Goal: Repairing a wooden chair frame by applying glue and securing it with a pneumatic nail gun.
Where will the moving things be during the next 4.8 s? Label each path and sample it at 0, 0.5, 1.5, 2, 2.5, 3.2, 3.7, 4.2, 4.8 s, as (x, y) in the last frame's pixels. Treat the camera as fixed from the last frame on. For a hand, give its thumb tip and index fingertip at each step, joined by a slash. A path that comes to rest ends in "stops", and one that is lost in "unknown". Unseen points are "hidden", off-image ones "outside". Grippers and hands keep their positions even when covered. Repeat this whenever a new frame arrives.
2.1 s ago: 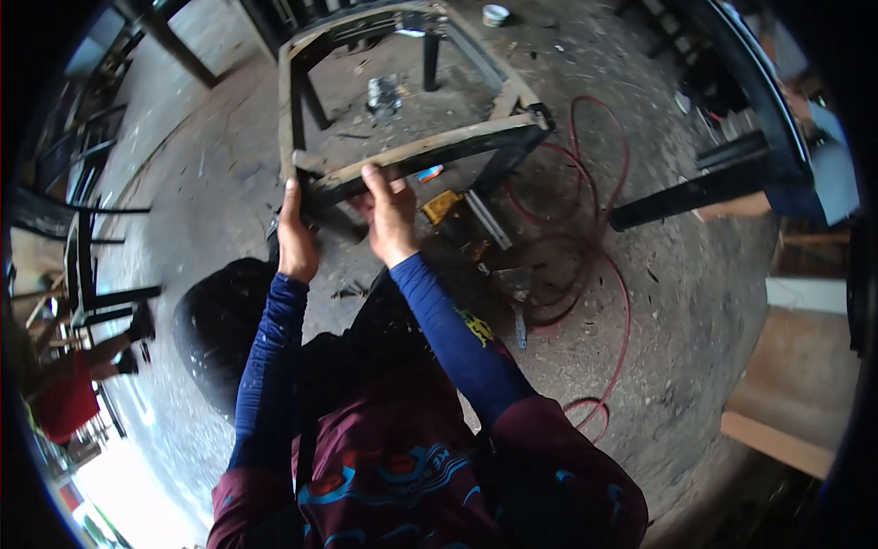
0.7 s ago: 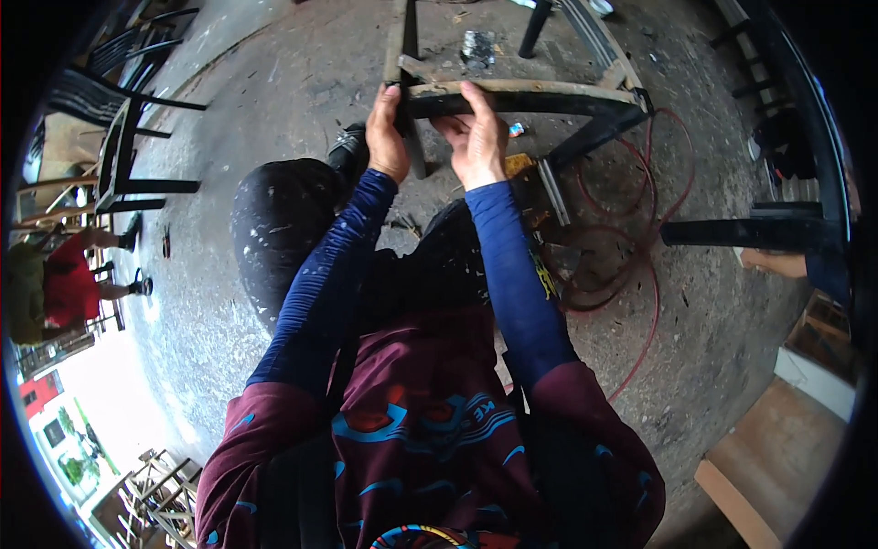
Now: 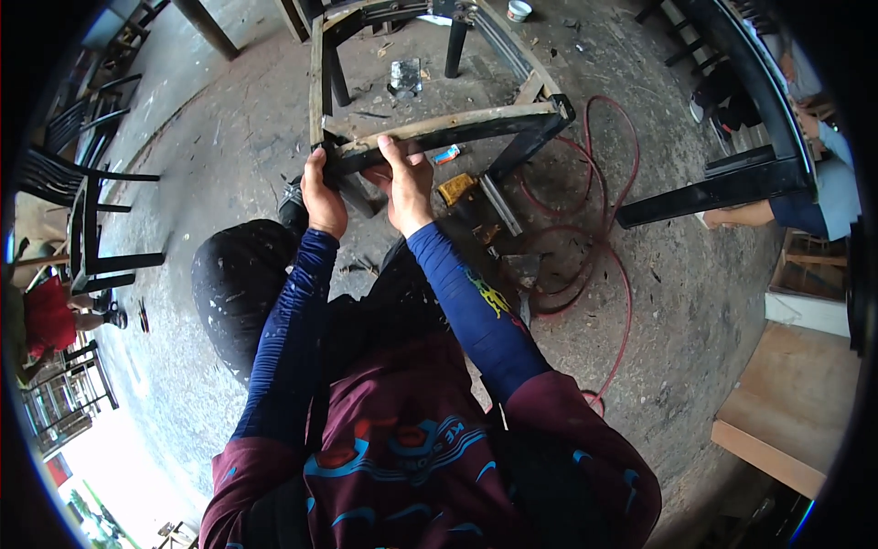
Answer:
black wooden chair frame: (428, 71) (418, 63) (415, 51) (430, 60) (424, 63) (419, 69) (422, 98) (427, 92) (432, 73)
left hand: (311, 154)/(329, 146) (316, 156)/(327, 142) (317, 160)/(323, 143) (308, 161)/(327, 149) (314, 159)/(321, 144) (315, 167)/(321, 151) (310, 158)/(326, 143) (311, 161)/(323, 148) (297, 162)/(311, 169)
right hand: (386, 139)/(389, 145) (390, 141)/(392, 141) (393, 144)/(392, 142) (386, 149)/(388, 153) (609, 72)/(604, 68) (560, 73)/(566, 92) (563, 72)/(566, 82) (564, 75)/(560, 78) (562, 73)/(567, 82)

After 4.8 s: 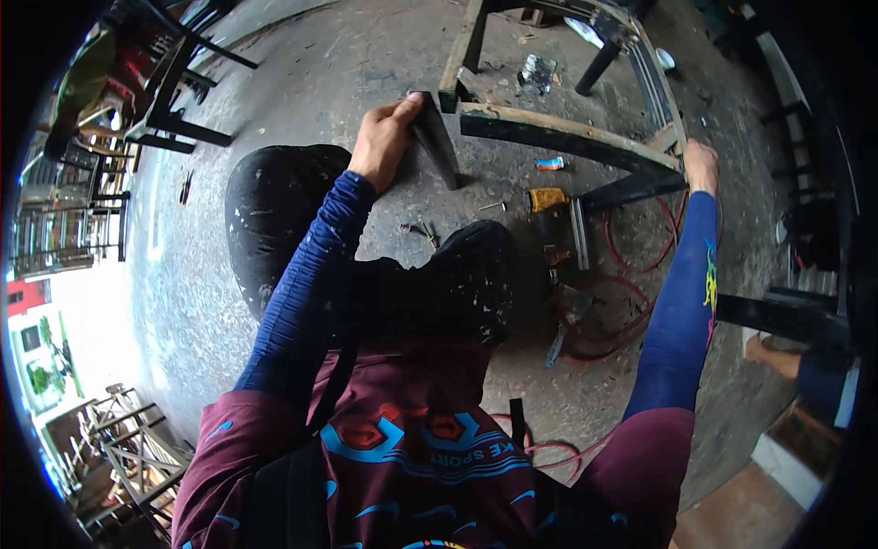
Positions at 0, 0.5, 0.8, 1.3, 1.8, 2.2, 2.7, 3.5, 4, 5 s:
black wooden chair frame: (569, 80) (569, 58) (570, 59) (571, 60) (569, 51) (566, 56) (566, 59) (573, 68) (571, 67) (569, 60)
black wooden chair leg: (435, 140) (448, 147) (449, 144) (453, 139) (459, 126) (454, 130) stops
left hand: (416, 98)/(424, 113) (453, 85)/(451, 94) (454, 85)/(464, 87) (460, 91)/(466, 81) (471, 102)/(462, 90) (468, 99)/(457, 89) (462, 99)/(458, 88) stops
right hand: (690, 138)/(689, 148) (693, 134)/(689, 141) (692, 132)/(687, 137) (698, 134)/(698, 145) (700, 137)/(704, 154) (698, 137)/(703, 152) (698, 136)/(701, 149) (708, 153)/(695, 155) (703, 147)/(698, 156) (710, 152)/(705, 162)

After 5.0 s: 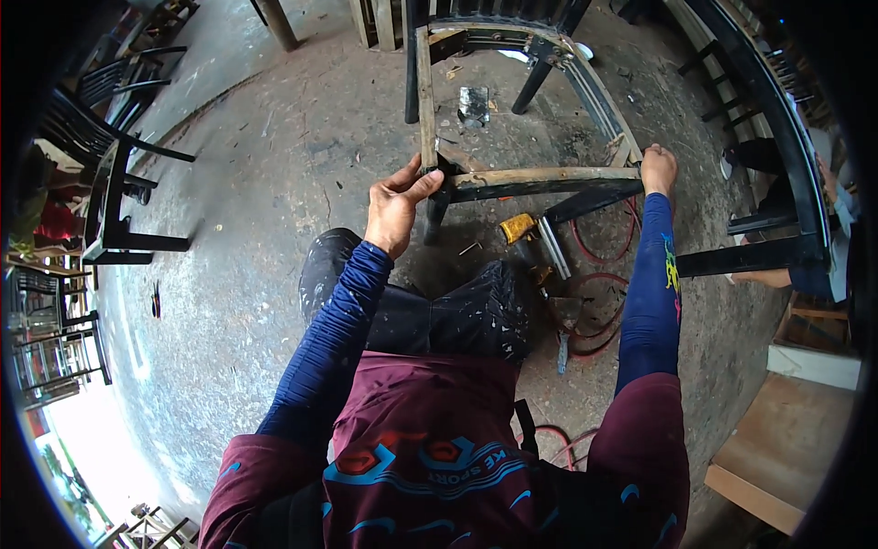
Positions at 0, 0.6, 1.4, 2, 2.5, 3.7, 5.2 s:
black wooden chair frame: (519, 99) (518, 101) (528, 127) (532, 120) (517, 106) (522, 94) (533, 109)
black wooden chair leg: (436, 206) (433, 207) (435, 209) (432, 208) (433, 210) (451, 222) (484, 215)
left hand: (437, 175)/(421, 158) (430, 171)/(419, 158) (395, 165)/(406, 164) (418, 165)/(411, 154) (435, 168)/(428, 157) (493, 212)/(450, 180) (505, 238)/(451, 198)
right hand: (655, 142)/(651, 151) (643, 141)/(639, 141) (603, 196)/(610, 191) (490, 253)/(491, 249) (558, 211)/(575, 210) (590, 199)/(600, 192) (534, 149)/(550, 156)

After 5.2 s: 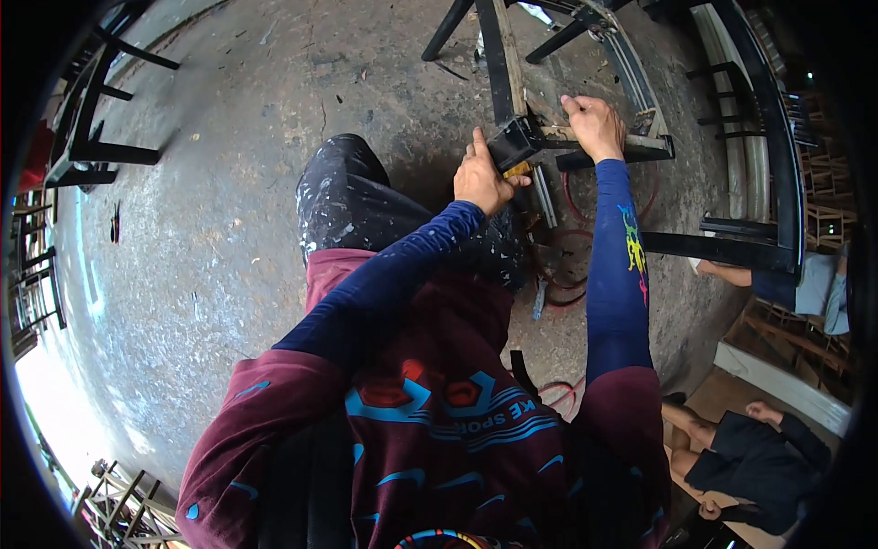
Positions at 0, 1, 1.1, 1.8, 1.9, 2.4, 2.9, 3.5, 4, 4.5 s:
black wooden chair frame: (576, 66) (571, 64) (571, 63) (568, 58) (569, 58) (570, 60) (582, 65) (580, 79) (582, 71) (602, 79)
black wooden chair leg: (505, 148) (507, 143) (508, 142) (501, 142) (501, 141) (503, 143) (515, 151) (513, 161) (522, 156) hidden
left hand: (522, 175)/(475, 125) (502, 164)/(489, 144) (502, 164)/(490, 144) (507, 157)/(491, 133) (509, 157)/(492, 132) (510, 159)/(490, 129) (533, 181)/(529, 138) (521, 184)/(512, 149) (534, 156)/(508, 96) (518, 133)/(492, 94)
right hand: (567, 100)/(576, 111) (565, 93)/(575, 106) (564, 94)/(574, 105) (512, 133)/(546, 87) (512, 122)/(545, 86) (515, 110)/(541, 87) (525, 128)/(548, 102) (525, 133)/(551, 107) (537, 129)/(552, 107) (523, 133)/(541, 116)

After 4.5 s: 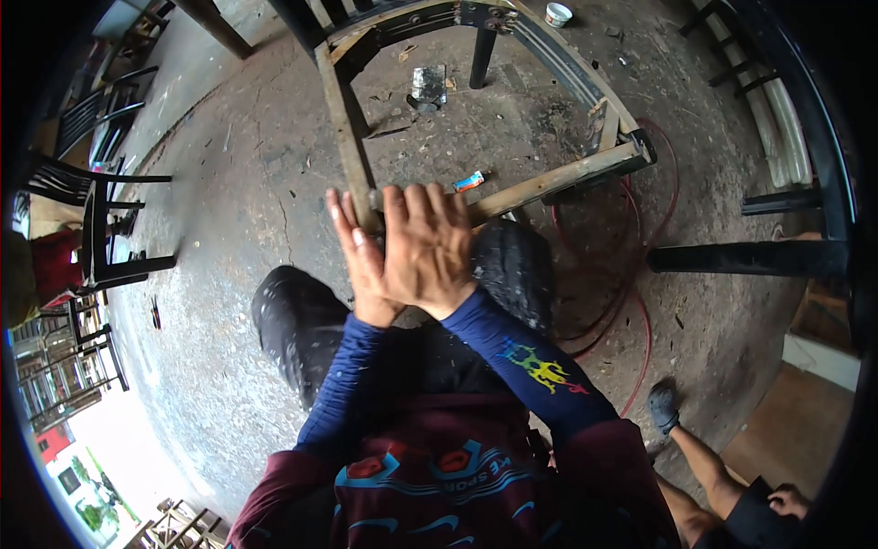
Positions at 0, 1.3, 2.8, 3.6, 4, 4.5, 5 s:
black wooden chair frame: (473, 99) (477, 139) (478, 117) (441, 112) (427, 111) (475, 124) (392, 124)
black wooden chair leg: hidden (383, 265) (383, 257) (400, 253) (403, 249) (381, 268) (388, 262)
metal bolt: hidden hidden (544, 247) (430, 183) (434, 186) (416, 190) hidden
left hand: (370, 232)/(335, 194) (427, 251)/(376, 200) (426, 249)/(376, 197) (430, 252)/(386, 202) (432, 249)/(387, 197) (418, 265)/(385, 243) (409, 271)/(391, 238)
right hand: (366, 235)/(394, 198) (385, 343)/(381, 337) (578, 257)/(559, 243) (434, 177)/(421, 182) (430, 181)/(419, 177) (419, 186)/(408, 185) (439, 189)/(416, 185)

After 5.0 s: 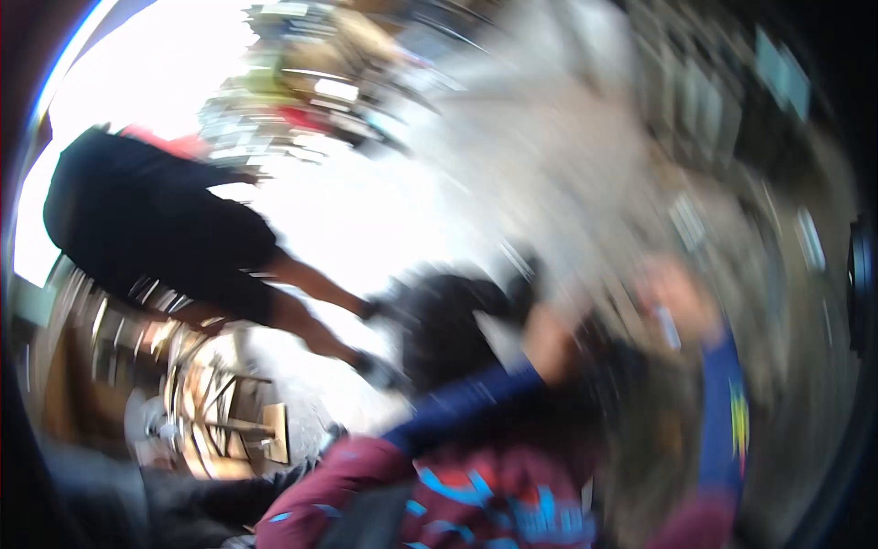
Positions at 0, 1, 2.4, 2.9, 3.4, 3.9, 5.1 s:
black wooden chair frame: (645, 226) (690, 240) (684, 273) (672, 264) (659, 246) (680, 269) (674, 278)
left hand: (580, 324)/(590, 294) (593, 331)/(578, 273) (581, 318)/(570, 282) (589, 321)/(571, 280) (590, 327)/(579, 285) (585, 330)/(572, 291) (580, 337)/(572, 292)
right hand: (640, 291)/(630, 277) (641, 284)/(634, 285) (630, 279)/(630, 275) (656, 267)/(652, 266) (642, 285)/(638, 288) (637, 293)/(635, 296) (631, 287)/(628, 294)

